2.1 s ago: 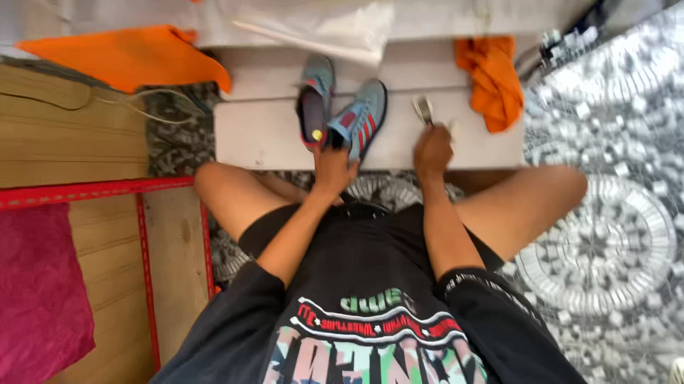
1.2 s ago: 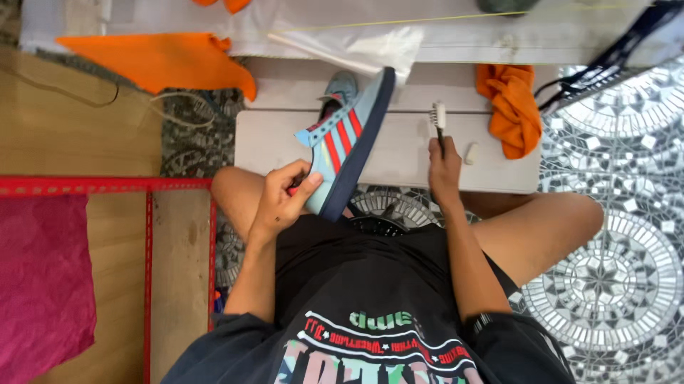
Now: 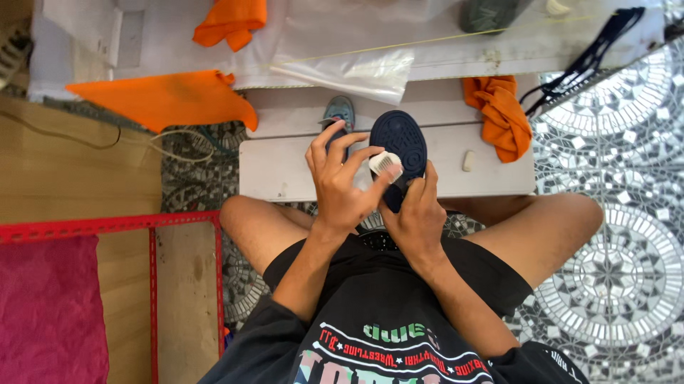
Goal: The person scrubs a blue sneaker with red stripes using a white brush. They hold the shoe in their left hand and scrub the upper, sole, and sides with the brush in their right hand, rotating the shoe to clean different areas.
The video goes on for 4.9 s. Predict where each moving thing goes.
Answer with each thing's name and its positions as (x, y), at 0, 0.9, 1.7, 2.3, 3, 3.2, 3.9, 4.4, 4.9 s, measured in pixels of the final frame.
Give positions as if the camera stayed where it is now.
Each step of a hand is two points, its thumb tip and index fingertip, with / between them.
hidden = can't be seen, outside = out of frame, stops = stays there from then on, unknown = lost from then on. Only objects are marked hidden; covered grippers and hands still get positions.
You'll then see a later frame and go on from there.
light blue sneaker with red stripes: (398, 155) (388, 180) (377, 200) (340, 188) (336, 185) (345, 190) (335, 184) (321, 186) (327, 182)
white brush with black handle: (389, 171) (441, 160) (439, 179) (426, 186) (394, 220) (391, 171) (450, 157) (422, 171) (416, 165)
left hand: (401, 168)/(381, 156) (361, 220)/(371, 218) (388, 248)/(388, 214) (363, 230)/(348, 207) (355, 225)/(343, 202) (369, 228)/(353, 198) (362, 222)/(346, 204) (353, 223)/(337, 203) (350, 217)/(339, 208)
right hand: (383, 194)/(410, 190) (389, 196)/(402, 176) (368, 256)/(370, 211) (439, 193)/(426, 223) (404, 234)/(410, 214) (403, 187)/(417, 171) (463, 172)/(437, 193) (430, 182)/(417, 204) (401, 175)/(411, 183)

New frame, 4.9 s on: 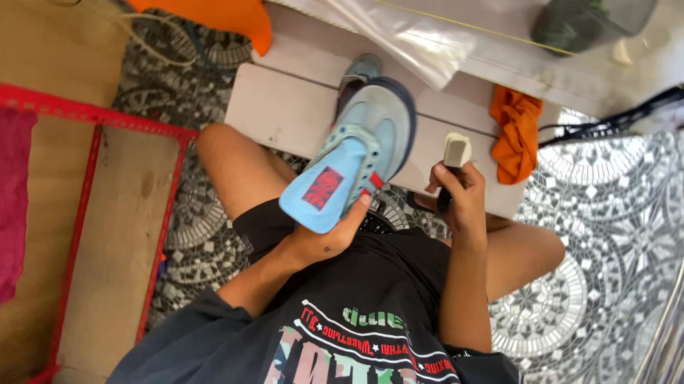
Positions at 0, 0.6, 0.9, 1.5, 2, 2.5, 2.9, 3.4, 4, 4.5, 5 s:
light blue sneaker with red stripes: (359, 151) (368, 150) (367, 150) (365, 154) (371, 169) (361, 168) (381, 172) (409, 171) (451, 171) (457, 174) (437, 178)
white brush with black handle: (453, 164) (447, 162) (450, 161) (441, 167) (466, 174) (434, 145) (485, 125) (497, 129) (559, 153) (564, 161) (538, 166)
left hand: (372, 198)/(363, 183) (379, 205)/(368, 187) (383, 212)/(372, 189) (377, 214)/(373, 202) (368, 222)/(368, 219) (367, 213)/(366, 212) (372, 219)/(377, 213) (391, 232)/(403, 192) (359, 183)/(411, 175) (381, 196)/(409, 171) (401, 191)/(397, 174)
right hand: (435, 169)/(439, 180) (462, 151)/(442, 184) (458, 157)/(441, 181) (447, 164)/(430, 189) (412, 200)/(461, 159) (422, 157)/(460, 125) (427, 184)/(465, 119) (457, 180)/(432, 121) (479, 199)/(492, 129) (496, 206)/(495, 136) (496, 202)/(483, 131)

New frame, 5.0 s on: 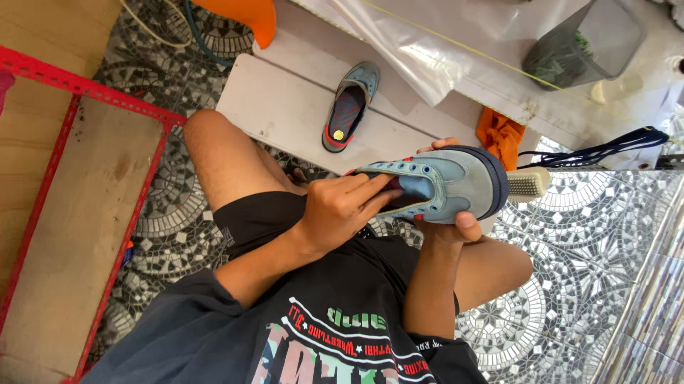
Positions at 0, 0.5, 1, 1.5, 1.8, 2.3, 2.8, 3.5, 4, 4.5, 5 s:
light blue sneaker with red stripes: (430, 188) (439, 187) (458, 194) (452, 207) (449, 210) (434, 184) (396, 172) (406, 121) (389, 128) (397, 137) (396, 148)
white brush with black handle: (524, 186) (534, 186) (560, 184) (553, 196) (548, 194) (525, 162) (482, 189) (548, 118) (486, 149) (509, 164) (550, 174)
left hand: (395, 196)/(393, 180) (385, 212)/(414, 189) (385, 227)/(434, 187) (390, 254)/(443, 215) (387, 284)/(441, 216) (367, 256)/(424, 185) (374, 270)/(408, 186) (398, 243)/(415, 148) (422, 218)/(436, 162) (423, 230)/(445, 190) (421, 230)/(442, 203)
right hand: (483, 215)/(476, 148) (496, 224)/(479, 154) (520, 228)/(491, 156) (516, 231)/(486, 175) (505, 230)/(472, 188) (528, 216)/(485, 187) (450, 208)/(495, 194) (519, 139)/(545, 136) (460, 166)/(497, 153) (485, 174)/(518, 167) (540, 190)/(550, 171)

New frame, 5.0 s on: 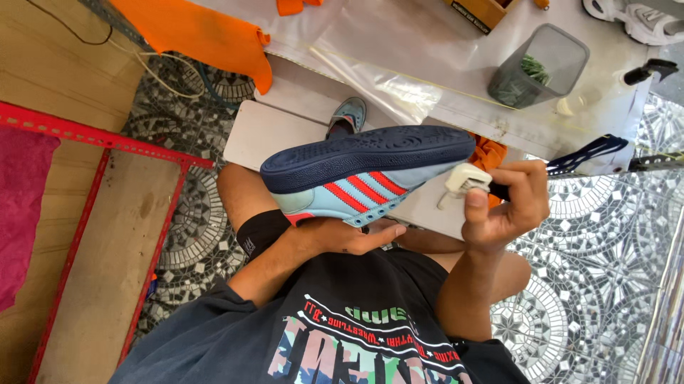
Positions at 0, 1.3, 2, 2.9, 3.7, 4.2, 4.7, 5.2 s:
light blue sneaker with red stripes: (363, 173) (366, 169) (367, 171) (377, 157) (403, 158) (396, 142) (387, 145) (391, 154)
white brush with black handle: (481, 185) (464, 177) (475, 180) (449, 166) (510, 160) (470, 149) (451, 164) (468, 138)
left hand: (393, 242)/(405, 216) (401, 250)/(397, 193) (387, 259)/(388, 194) (374, 260)/(382, 173) (388, 245)/(402, 169) (349, 230)/(374, 150) (310, 203)/(365, 132) (310, 197)/(371, 138)
right hand: (469, 199)/(485, 182) (439, 191)/(475, 178) (449, 192)/(486, 179) (420, 179)/(465, 168) (489, 169)/(523, 164) (456, 158)/(473, 152) (438, 173)/(455, 165) (446, 152)/(483, 139)

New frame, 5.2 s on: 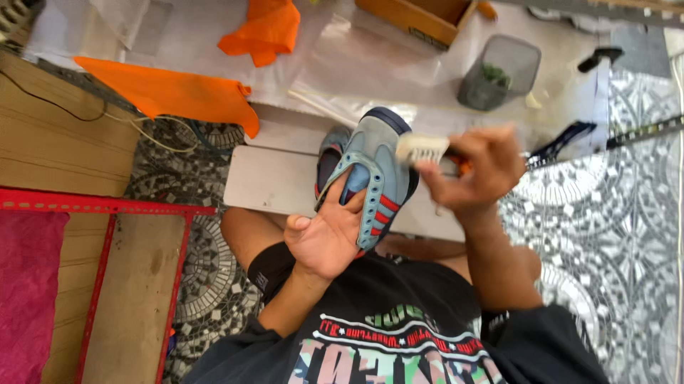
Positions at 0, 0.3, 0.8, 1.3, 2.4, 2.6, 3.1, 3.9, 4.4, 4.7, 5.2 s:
white brush with black handle: (436, 151) (426, 200) (428, 203) (426, 211) (418, 206) (427, 184) (429, 175) (424, 206) (430, 199) (450, 175) (431, 187)
left hand: (305, 229)/(352, 165) (301, 224)/(347, 165) (294, 219)/(341, 165) (303, 223)/(355, 170) (298, 217)/(344, 162) (308, 229)/(357, 167) (304, 232)/(350, 165) (328, 249)/(361, 174) (348, 265)/(364, 183) (359, 275)/(371, 189) (371, 274)/(370, 198)
right hand: (418, 168)/(451, 150) (409, 218)/(439, 201) (410, 224)/(437, 204) (422, 230)/(438, 208) (408, 226)/(428, 210) (411, 196)/(434, 183) (414, 190)/(437, 174) (411, 223)/(432, 209) (425, 193)/(449, 180) (432, 190)/(461, 176) (409, 207)/(443, 187)

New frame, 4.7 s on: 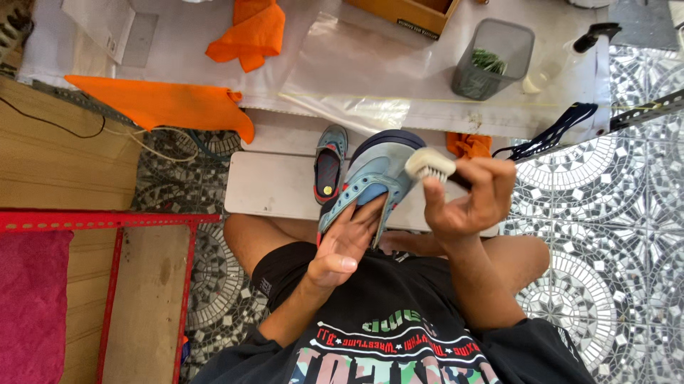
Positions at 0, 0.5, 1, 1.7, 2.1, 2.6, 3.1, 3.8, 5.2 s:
light blue sneaker with red stripes: (372, 183) (371, 185) (370, 187) (374, 189) (382, 189) (382, 192) (380, 193) (380, 194) (366, 223)
white brush with black handle: (444, 170) (425, 184) (448, 140) (440, 167) (426, 189) (467, 153) (455, 173) (482, 152) (405, 167)
left hand: (355, 277)/(363, 189) (368, 276)/(363, 198) (370, 276)/(361, 200) (355, 273)/(367, 196) (350, 270)/(376, 196) (347, 273)/(368, 195) (342, 266)/(362, 198) (343, 258)/(361, 194) (354, 220)/(358, 190)
right hand: (425, 186)/(456, 170) (403, 205)/(438, 182) (423, 162)/(473, 150) (414, 188)/(471, 169) (400, 211)/(458, 193) (440, 173)/(498, 162) (435, 201)/(479, 175) (461, 175)/(503, 154) (378, 136)/(421, 138)

